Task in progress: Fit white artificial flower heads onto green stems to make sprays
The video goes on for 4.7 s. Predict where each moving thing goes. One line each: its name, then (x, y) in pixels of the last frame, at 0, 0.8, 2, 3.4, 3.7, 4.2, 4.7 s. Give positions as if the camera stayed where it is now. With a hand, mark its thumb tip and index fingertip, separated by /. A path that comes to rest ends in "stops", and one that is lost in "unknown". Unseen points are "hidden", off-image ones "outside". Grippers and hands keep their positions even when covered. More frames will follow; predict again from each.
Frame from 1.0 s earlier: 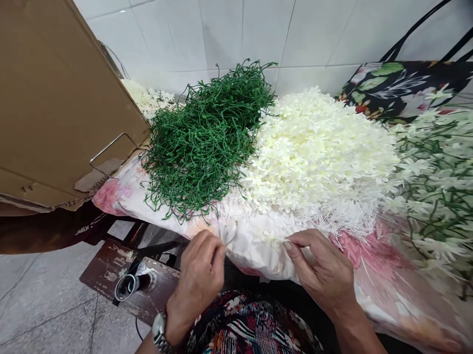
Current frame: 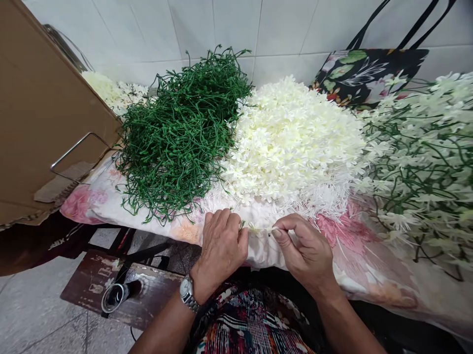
green plastic stem: (242, 226) (249, 230) (257, 234) (258, 231) (257, 231) (252, 228) (252, 228)
white flower head: (250, 227) (260, 232) (259, 229) (261, 230) (260, 229) (253, 223) (255, 225)
left hand: (238, 225)/(240, 232) (244, 228)/(247, 235) (256, 232)/(260, 243) (254, 230)/(257, 238) (254, 231)/(257, 241) (250, 227)/(253, 239) (253, 228)/(252, 239)
right hand: (277, 228)/(277, 235) (282, 238)/(279, 243) (268, 228)/(265, 236) (267, 229)/(266, 235) (265, 228)/(264, 235) (263, 226)/(259, 233) (262, 230)/(261, 234)

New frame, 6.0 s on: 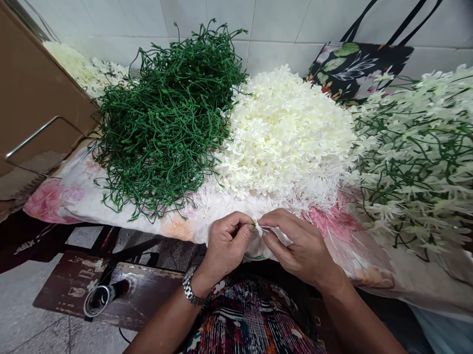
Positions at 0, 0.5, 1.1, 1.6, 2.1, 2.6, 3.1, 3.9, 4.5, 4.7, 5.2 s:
right hand: (269, 229)/(258, 230) (270, 227)/(261, 229) (268, 225)/(262, 230) (267, 226)/(261, 231) (267, 224)/(261, 230) (270, 227)/(263, 230) (270, 223)/(264, 232) (259, 220)/(255, 228) (264, 222)/(259, 226) (265, 225)/(259, 228) (261, 222)/(255, 228)

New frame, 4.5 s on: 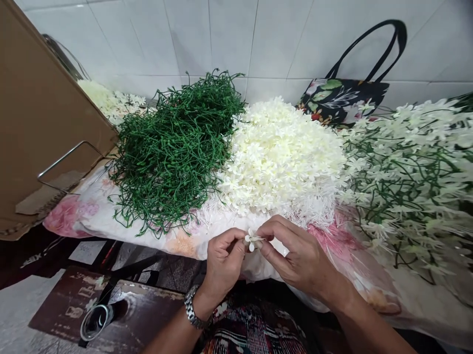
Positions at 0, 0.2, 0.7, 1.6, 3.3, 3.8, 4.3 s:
green plastic stem: (248, 240) (247, 239) (246, 239) (243, 238) (234, 232) (232, 231) (246, 241)
white flower head: (252, 240) (252, 242) (251, 240) (246, 238) (218, 231) (218, 229) (232, 241)
white flower head: hidden hidden hidden hidden (246, 237) (250, 236) (250, 248)
left hand: (246, 238)/(249, 252) (244, 239)/(251, 249) (244, 237)/(252, 245) (242, 235)/(247, 248) (234, 237)/(223, 231) (239, 234)/(224, 232) (251, 246)/(240, 245)
right hand: (262, 239)/(258, 243) (263, 242)/(258, 245) (260, 239)/(254, 245) (255, 234)/(249, 243) (321, 226)/(319, 223) (259, 238)/(254, 244) (250, 247)/(248, 250)

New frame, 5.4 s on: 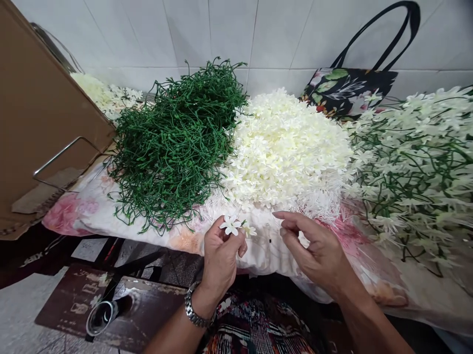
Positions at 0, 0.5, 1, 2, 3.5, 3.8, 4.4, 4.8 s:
green plastic stem: (242, 225) (248, 229) (258, 235) (257, 236) (257, 250) stops
white flower head: (231, 225) (235, 230) (244, 233) (245, 234) (244, 238) (246, 239) stops
white flower head: (249, 230) (255, 235) (264, 240) (263, 238) (263, 250) stops
thin white stamen pin: hidden (277, 239) hidden hidden (271, 246) (268, 245) hidden hidden
left hand: (248, 227)/(235, 229) (253, 232)/(239, 235) (262, 236)/(251, 241) (263, 236)/(252, 242) (265, 243)/(258, 244) (267, 246)/(256, 246) stops
right hand: (284, 230)/(274, 226) (277, 245)/(276, 245) (269, 238)/(266, 240) (268, 243)/(264, 244) (272, 252)/(270, 256) (267, 251)/(265, 255) (273, 250)/(267, 254) (269, 252)/(264, 254)

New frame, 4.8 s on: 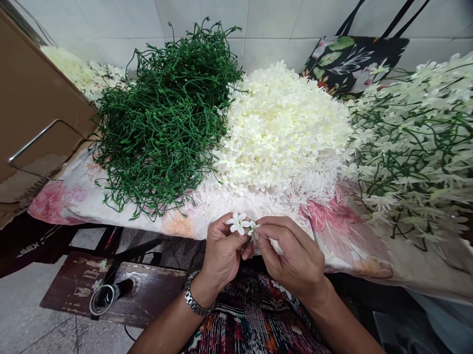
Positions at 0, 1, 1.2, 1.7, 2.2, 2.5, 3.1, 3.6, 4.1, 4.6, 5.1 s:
green plastic stem: (250, 232) (256, 232) (257, 232) (259, 232) (259, 236) (261, 236) (258, 230) (255, 228) (253, 229) (257, 231) (257, 230)
white flower head: (238, 223) (241, 223) (244, 227) (246, 229) (244, 233) (245, 237) (246, 233) (242, 230) (237, 228) (240, 229) (241, 229)
white flower head: (253, 229) (253, 225) (260, 228) (262, 229) (269, 234) (268, 233) (264, 229) (260, 226) (264, 227) stops
left hand: (260, 227)/(249, 229) (259, 226)/(247, 226) (260, 227)/(251, 231) (266, 234)/(257, 233) (263, 235)/(258, 234) (256, 236)/(257, 240) (253, 232)/(257, 240) (253, 228)/(255, 241) (253, 232)/(255, 233) (258, 232)/(257, 237) (259, 229)/(258, 239)
right hand: (261, 233)/(256, 235) (255, 235)/(257, 220) (264, 230)/(260, 232) (267, 232)/(265, 237) (279, 232)/(280, 239) (277, 234)/(276, 243) (268, 227)/(265, 234) (263, 225)/(262, 232) (275, 233)/(270, 221) (282, 234)/(267, 233) (274, 233)/(266, 235)

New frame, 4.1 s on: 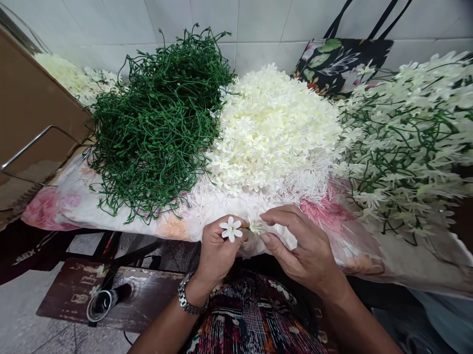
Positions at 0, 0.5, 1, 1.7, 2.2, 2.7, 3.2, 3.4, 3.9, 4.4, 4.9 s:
white flower head: (231, 229) (233, 230) (234, 230) (236, 231) (237, 234) (237, 229) (235, 225) (236, 225) (244, 227) stops
right hand: (266, 232)/(260, 221) (273, 234)/(258, 232) (265, 233)/(257, 235) (266, 234)/(256, 236) (265, 234)/(257, 236) (259, 227)/(255, 231) (258, 226)/(251, 229) (262, 227)/(255, 228) (266, 225)/(261, 232) (264, 223)/(257, 228) (263, 235)/(261, 211)

